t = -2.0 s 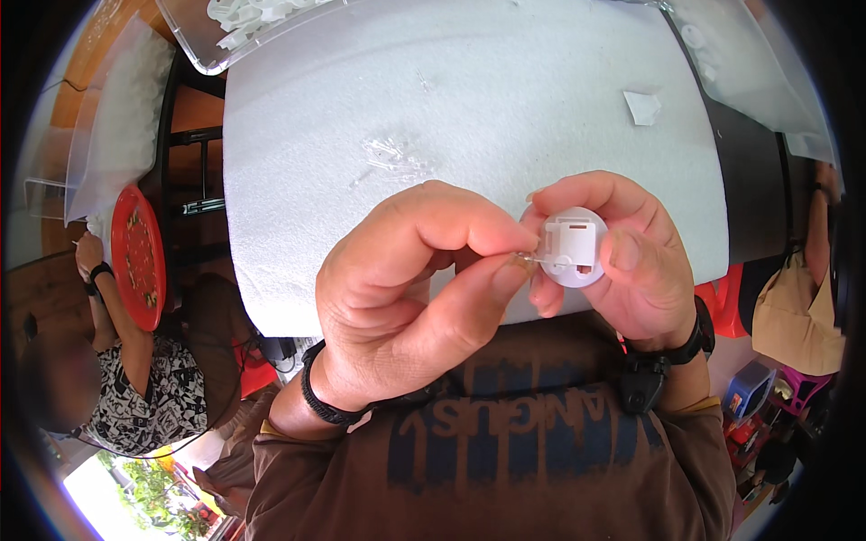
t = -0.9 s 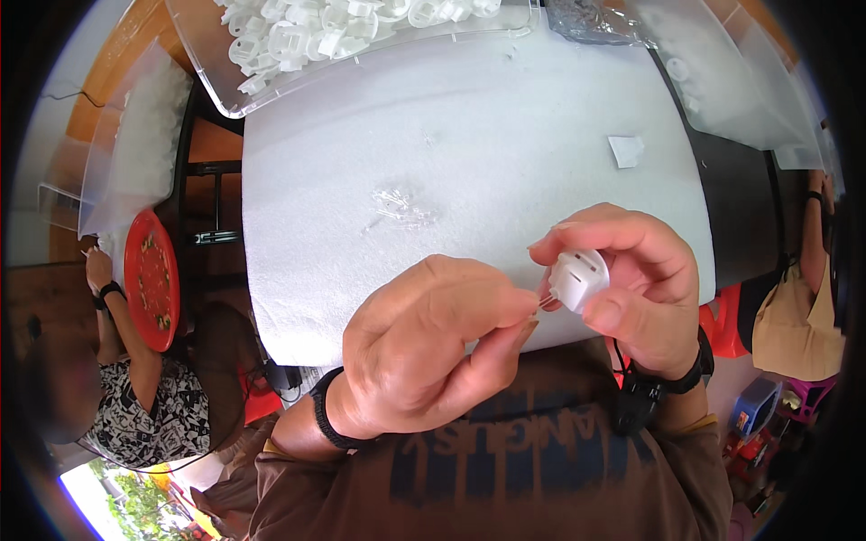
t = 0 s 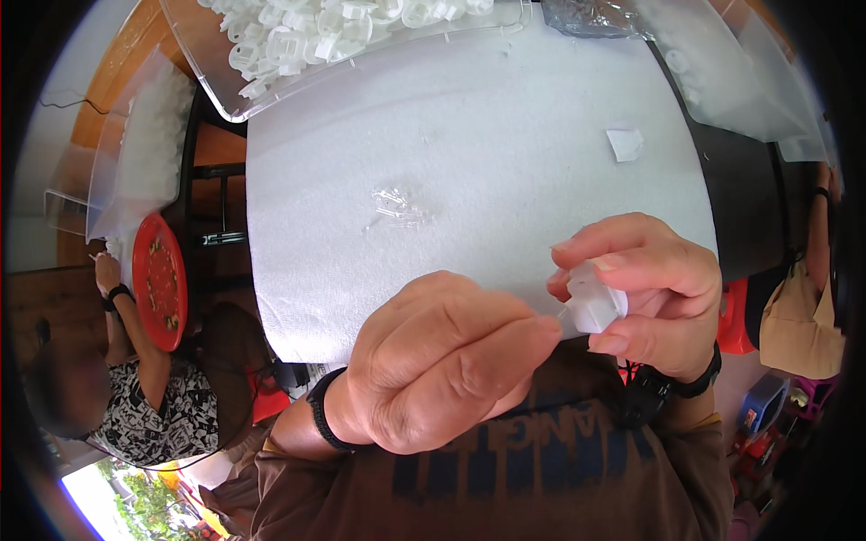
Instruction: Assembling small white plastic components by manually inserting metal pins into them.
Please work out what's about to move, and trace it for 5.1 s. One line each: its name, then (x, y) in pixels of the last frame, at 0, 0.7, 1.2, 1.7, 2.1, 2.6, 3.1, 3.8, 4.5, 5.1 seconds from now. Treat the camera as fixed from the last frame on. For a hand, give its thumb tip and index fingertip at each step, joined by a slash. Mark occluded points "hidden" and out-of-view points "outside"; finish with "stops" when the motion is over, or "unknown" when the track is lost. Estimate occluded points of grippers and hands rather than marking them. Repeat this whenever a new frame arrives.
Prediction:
round white plastic housing: (593, 300) (588, 294) (584, 292) (569, 288) (559, 286) (572, 286) (562, 290) (557, 301) (543, 303) (546, 305)
clear LED with metal pins: (550, 305) (560, 314) (532, 307) (530, 302) (525, 294) (530, 305) (515, 308) (531, 324) (523, 316) (524, 318)
left hand: (520, 333)/(547, 326) (532, 321)/(542, 300) (510, 317)/(511, 293) (503, 310)/(507, 294) (498, 302)/(507, 286) (512, 320)/(512, 305) (496, 325)/(492, 311) (504, 333)/(507, 316) (517, 336)/(510, 303) (507, 328)/(511, 309)
right hand: (595, 349)/(598, 271) (595, 339)/(559, 238) (591, 339)/(550, 244) (593, 310)/(523, 257) (592, 300)/(515, 260) (589, 326)/(535, 247) (571, 342)/(531, 245) (561, 349)/(527, 250) (534, 349)/(520, 264) (538, 362)/(532, 272)

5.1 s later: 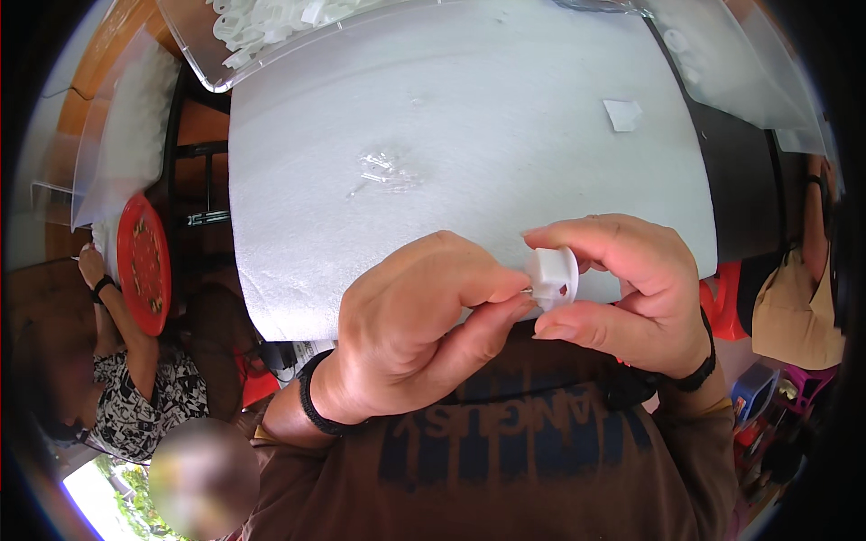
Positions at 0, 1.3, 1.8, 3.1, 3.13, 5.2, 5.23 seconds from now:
round white plastic housing: (552, 277) (766, 153) hidden hidden hidden hidden hidden
small printed paper slip: (622, 115) (622, 115) (622, 115) (622, 120) (619, 115) (601, 114) (601, 114)
left hand: (510, 302)/(516, 281) (411, 269)/(411, 263) (441, 272)/(443, 256) (370, 226)/(371, 180) (366, 226)/(368, 182) (371, 223)/(362, 204) (373, 225)/(364, 206)
right hand: (545, 339)/(537, 241) (768, 163)/(772, 151) (704, 186)/(683, 97) (641, 118)/(634, 107) (639, 115)/(634, 105) outside outside

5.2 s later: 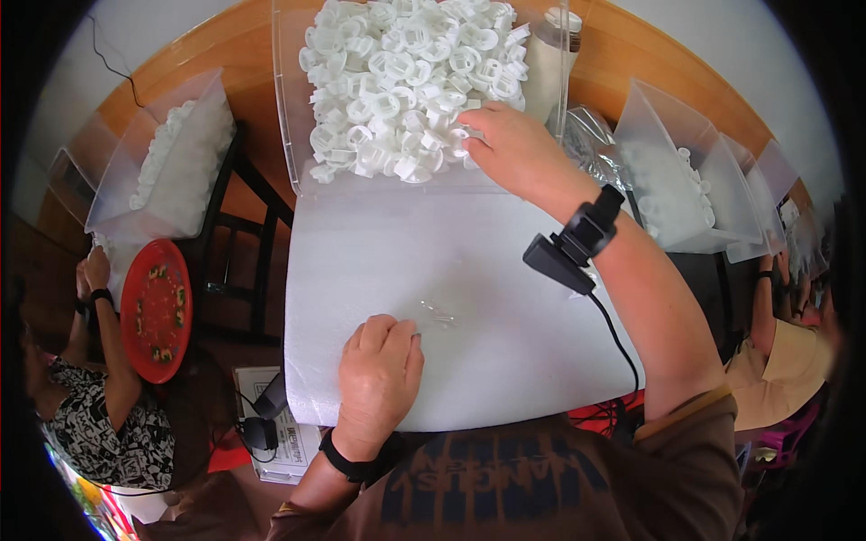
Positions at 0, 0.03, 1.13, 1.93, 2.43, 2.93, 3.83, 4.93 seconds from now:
round white plastic housing: (468, 130) (461, 130) (544, 337) (546, 335) (538, 345) (539, 353) (542, 361) (534, 375)
clear LED with metal pins: hidden hidden hidden hidden (435, 326) (414, 318) (516, 378) (522, 385)
left hand: (409, 342)/(406, 327) (410, 343)/(407, 329) (401, 341)/(402, 333) (399, 336)/(402, 330) (422, 340)/(423, 324) (407, 331)/(404, 316) (507, 383)/(495, 372) (503, 394)/(505, 379)
right hand: (467, 137)/(465, 121) (465, 137)/(463, 122) (561, 330)/(551, 323) (551, 354)/(550, 329) (548, 358)/(534, 313) (562, 359)/(527, 321) (564, 371)/(529, 331) (543, 406)/(534, 350)

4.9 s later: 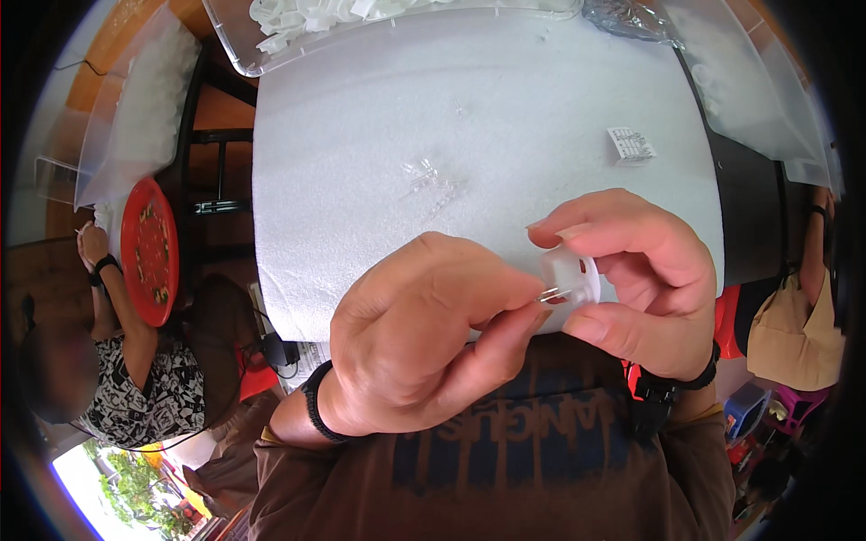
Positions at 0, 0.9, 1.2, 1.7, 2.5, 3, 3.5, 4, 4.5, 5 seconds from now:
round white plastic housing: (570, 279) (591, 267) (591, 268) (590, 271) (585, 284) (589, 288) (597, 290) (598, 293) (582, 298) (576, 301)
clear LED with metal pins: (548, 295) (553, 291) (555, 288) (551, 287) (559, 295) (560, 300) (565, 301) (567, 305) (555, 310) (561, 309)
left hand: (519, 306)/(520, 283) (520, 303)/(524, 280) (525, 301)/(526, 275) (521, 308)/(521, 281) (531, 309)/(535, 288) (532, 311)/(533, 290) (535, 312)/(538, 294) (538, 317)/(541, 301) (536, 315)/(541, 289) (528, 307)/(546, 295)
right hand: (581, 331)/(571, 236) (607, 309)/(573, 213) (634, 285)/(572, 206) (630, 290)/(571, 215) (613, 322)/(574, 221) (613, 328)/(576, 223) (602, 338)/(589, 231) (593, 363)/(581, 252) (581, 362)/(576, 261) (575, 354)/(564, 274)

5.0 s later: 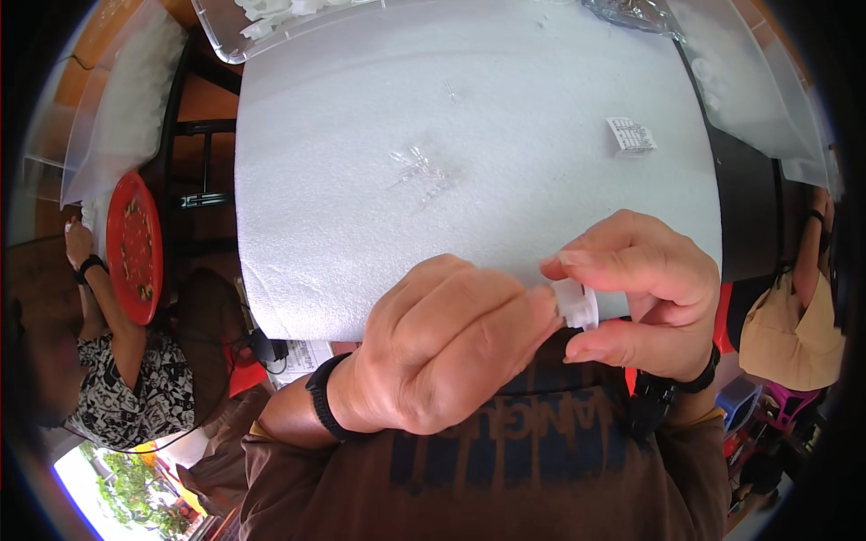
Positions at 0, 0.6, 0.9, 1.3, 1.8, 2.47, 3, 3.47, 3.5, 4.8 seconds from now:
round white plastic housing: (575, 303) (569, 298) (575, 297) (659, 225) (748, 212) hidden hidden hidden hidden hidden
clear LED with metal pins: (559, 311) (531, 301) (534, 295) hidden hidden hidden hidden hidden hidden hidden
round white plastic housing: hidden hidden hidden hidden hidden hidden hidden outside (533, 4) (538, 132)
left hand: (523, 307)/(544, 298) (518, 300)/(545, 275) (517, 295)/(533, 268) (516, 277)/(544, 244) (473, 259)/(492, 244) (473, 279)/(490, 261) (369, 266)/(367, 249) (371, 263)/(370, 246) (369, 260)/(369, 243) (436, 207)/(445, 192)
right hand: (572, 357)/(565, 275) (554, 340)/(569, 259) (558, 337)/(574, 259) (649, 250)/(671, 199) (744, 211)/(754, 197) unknown

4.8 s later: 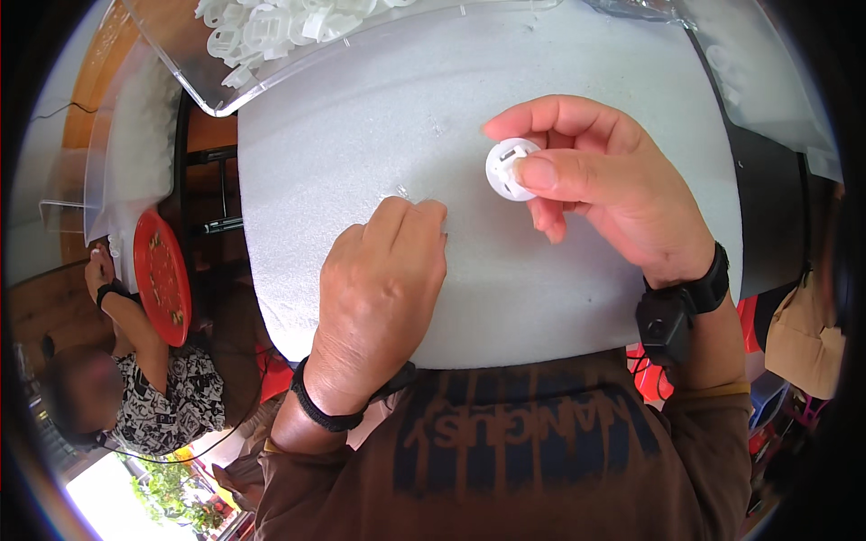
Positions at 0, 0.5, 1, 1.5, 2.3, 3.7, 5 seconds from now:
round white plastic housing: (514, 169) (542, 172) (546, 146) (544, 140) (533, 128) (584, 165) (577, 111)
clear LED with metal pins: hidden hidden hidden hidden (395, 225) (510, 139) (503, 133)
left hand: (426, 242)/(432, 228) (426, 253)/(447, 220) (415, 262)/(427, 240) (411, 278)/(420, 260) (381, 248)/(380, 234) (532, 154)/(523, 112) (487, 160)/(491, 107)
right hand: (528, 159)/(492, 135) (573, 159)/(513, 126) (576, 118)/(518, 100) (573, 109)/(518, 96) (562, 114)/(509, 91) (644, 177)/(545, 115) (615, 128)/(547, 72)

